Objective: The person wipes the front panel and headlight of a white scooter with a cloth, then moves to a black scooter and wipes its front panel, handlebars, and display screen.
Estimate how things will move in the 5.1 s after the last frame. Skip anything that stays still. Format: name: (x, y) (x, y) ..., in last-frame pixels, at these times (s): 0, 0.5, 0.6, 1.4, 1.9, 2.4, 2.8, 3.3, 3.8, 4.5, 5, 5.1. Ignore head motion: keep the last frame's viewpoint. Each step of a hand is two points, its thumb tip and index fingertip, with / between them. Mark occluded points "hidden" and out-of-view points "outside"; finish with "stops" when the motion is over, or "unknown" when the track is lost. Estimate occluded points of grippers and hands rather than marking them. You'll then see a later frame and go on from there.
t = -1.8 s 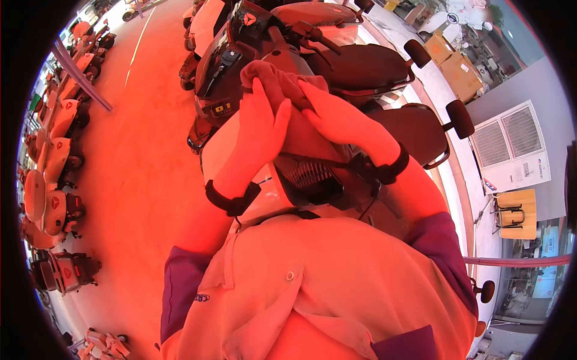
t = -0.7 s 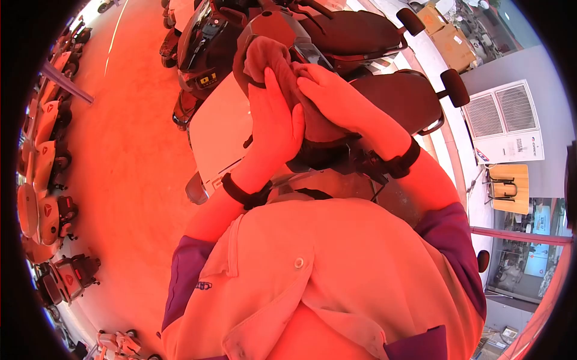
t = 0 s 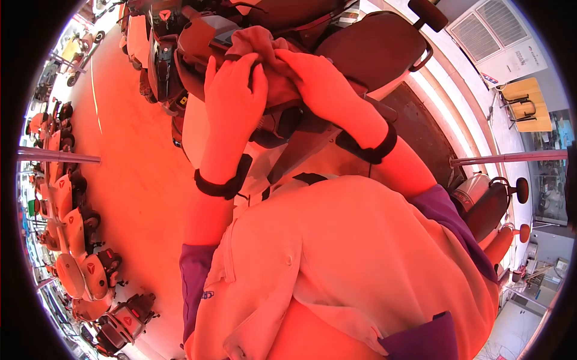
gray cleaning cloth with dark trim: (269, 61) (366, 65) (347, 75) (375, 96) (314, 115) (317, 104) (352, 84) (378, 73) (314, 82) (302, 95) (249, 167) (214, 162)
left hand: (257, 68)/(256, 56) (364, 89)/(364, 91) (353, 96)/(353, 94) (390, 125)/(400, 116) (329, 155)/(326, 138) (334, 139)/(333, 127) (361, 122)/(361, 109) (376, 119)/(384, 105) (338, 110)/(334, 90) (324, 142)/(318, 128) (222, 186)/(211, 177) (192, 181)/(178, 172)
right hand: (293, 76)/(279, 56) (377, 78)/(371, 56) (346, 103)/(342, 87) (388, 106)/(383, 93) (335, 138)/(325, 135) (342, 120)/(334, 111) (373, 97)/(371, 81) (393, 77)/(390, 59) (316, 78)/(301, 58) (319, 118)/(306, 102) (288, 161)/(271, 146) (246, 160)/(225, 147)

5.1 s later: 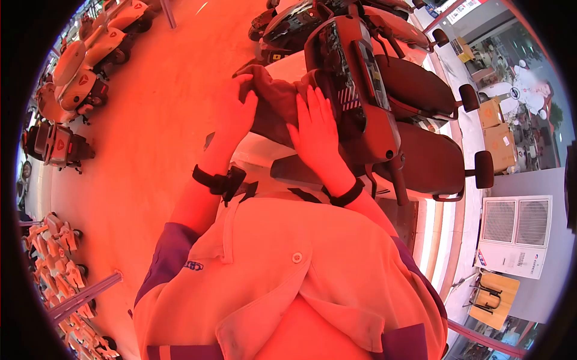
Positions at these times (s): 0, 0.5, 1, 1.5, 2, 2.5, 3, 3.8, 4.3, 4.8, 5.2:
gray cleaning cloth with dark trim: (278, 99) (301, 81) (323, 23) (287, 66) (276, 61) (246, 87) (264, 68) (297, 97) (250, 111) (238, 110) (297, 84)
left hand: (251, 91)/(250, 77) (300, 111)/(304, 85) (323, 51)/(323, 30) (283, 89)/(286, 75) (275, 74)/(276, 65) (253, 105)/(251, 95) (264, 81)/(264, 70) (298, 121)/(300, 99) (259, 131)/(253, 108) (249, 125)/(247, 107) (297, 110)/(302, 88)
right hand: (295, 124)/(296, 99) (302, 104)/(300, 91) (307, 42)/(311, 26) (274, 97)/(279, 67) (267, 77)/(268, 61) (243, 101)/(241, 91) (259, 88)/(259, 70) (296, 139)/(290, 112) (255, 141)/(244, 123) (241, 129)/(234, 118) (289, 121)/(286, 100)

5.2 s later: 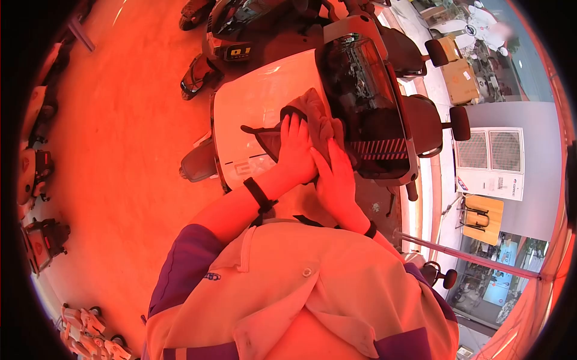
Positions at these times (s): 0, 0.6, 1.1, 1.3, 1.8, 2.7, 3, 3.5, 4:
gray cleaning cloth with dark trim: (314, 119) (338, 85) (398, 95) (403, 114) (409, 126) (313, 153) (252, 159) (302, 148) (227, 166)
left hand: (320, 149)/(318, 120) (340, 124)/(344, 94) (382, 136)/(391, 100) (396, 147)/(399, 107) (407, 149)/(402, 107) (311, 180)/(310, 161) (260, 180)/(252, 165) (312, 175)/(301, 152) (243, 180)/(230, 164)
right hand: (320, 169)/(313, 147) (341, 138)/(332, 119) (403, 153)/(408, 131) (407, 166)/(410, 146) (407, 163)/(407, 145) (330, 183)/(318, 173) (268, 181)/(257, 173) (315, 179)/(307, 165) (243, 187)/(228, 179)

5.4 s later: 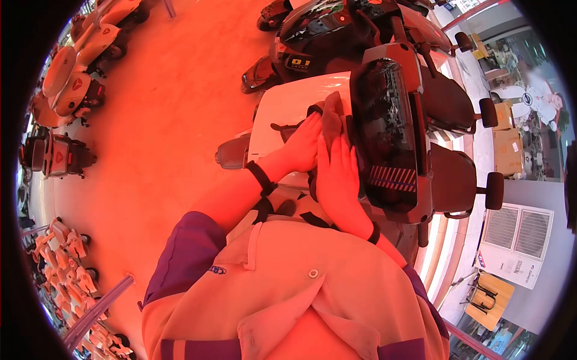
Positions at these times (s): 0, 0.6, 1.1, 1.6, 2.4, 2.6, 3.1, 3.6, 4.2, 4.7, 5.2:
gray cleaning cloth with dark trim: (330, 121) (279, 87) (339, 69) (294, 86) (316, 138) (365, 108) (399, 194) (411, 177) (440, 179) (442, 188) (434, 186)
left hand: (329, 147)/(336, 120) (275, 102)/(284, 89) (331, 79)/(339, 80) (278, 88)/(280, 94) (309, 159)/(322, 141) (369, 137)/(371, 119) (395, 225)/(411, 201) (393, 207)/(416, 178) (423, 211)/(442, 195) (429, 213)/(445, 197) (424, 216)/(442, 202)
right hand: (323, 166)/(323, 136) (269, 109)/(270, 90) (319, 84)/(326, 62) (270, 84)/(276, 80) (303, 163)/(305, 149) (345, 149)/(346, 132) (387, 232)/(390, 228) (397, 217)/(415, 204) (421, 210)/(437, 192) (437, 215)/(440, 199) (436, 197)/(436, 180)

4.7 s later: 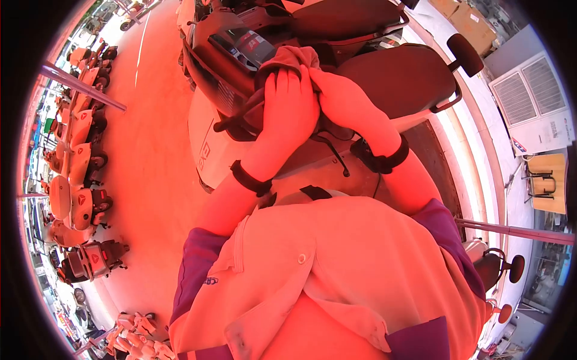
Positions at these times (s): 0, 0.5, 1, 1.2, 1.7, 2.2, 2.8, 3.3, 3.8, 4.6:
gray cleaning cloth with dark trim: (290, 63) (270, 69) (195, 37) (209, 58) (194, 56) (257, 73) (326, 88) (327, 89) (353, 107) (279, 128)
left hand: (312, 96)/(303, 67) (306, 103)/(294, 72) (248, 63)/(223, 37) (255, 87)/(249, 79) (239, 80)/(235, 70) (284, 129)/(293, 113) (320, 126)/(332, 117) (331, 129)/(344, 111) (351, 156)/(358, 150) (241, 151)/(248, 148)
right hand: (321, 91)/(305, 74) (296, 76)/(276, 63) (228, 17)/(206, 14) (214, 47)/(205, 47) (193, 36)/(188, 39) (251, 56)/(238, 59) (341, 75)/(330, 72) (337, 97)/(332, 82) (366, 119)/(366, 101) (304, 117)/(306, 97)

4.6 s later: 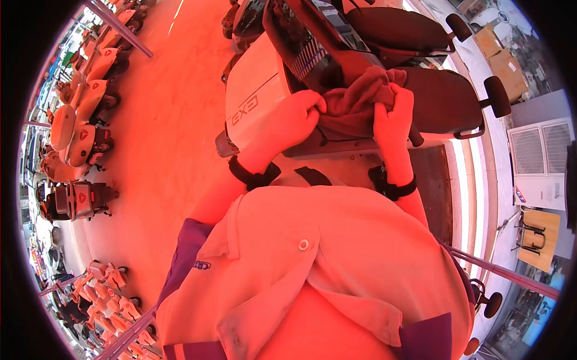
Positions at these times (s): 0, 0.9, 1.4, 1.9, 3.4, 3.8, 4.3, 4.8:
gray cleaning cloth with dark trim: (356, 101) (274, 111) (272, 116) (255, 128) (249, 15) outside outside outside
left hand: (313, 109)/(320, 109) (263, 117)/(264, 87) (263, 122)/(263, 95) (241, 131)/(249, 118) (242, 8)/(247, 8) outside outside outside
right hand: (378, 100)/(386, 84) (277, 123)/(290, 116) (272, 122)/(287, 123) (270, 136)/(279, 140) (254, 19)/(263, 17) outside outside outside

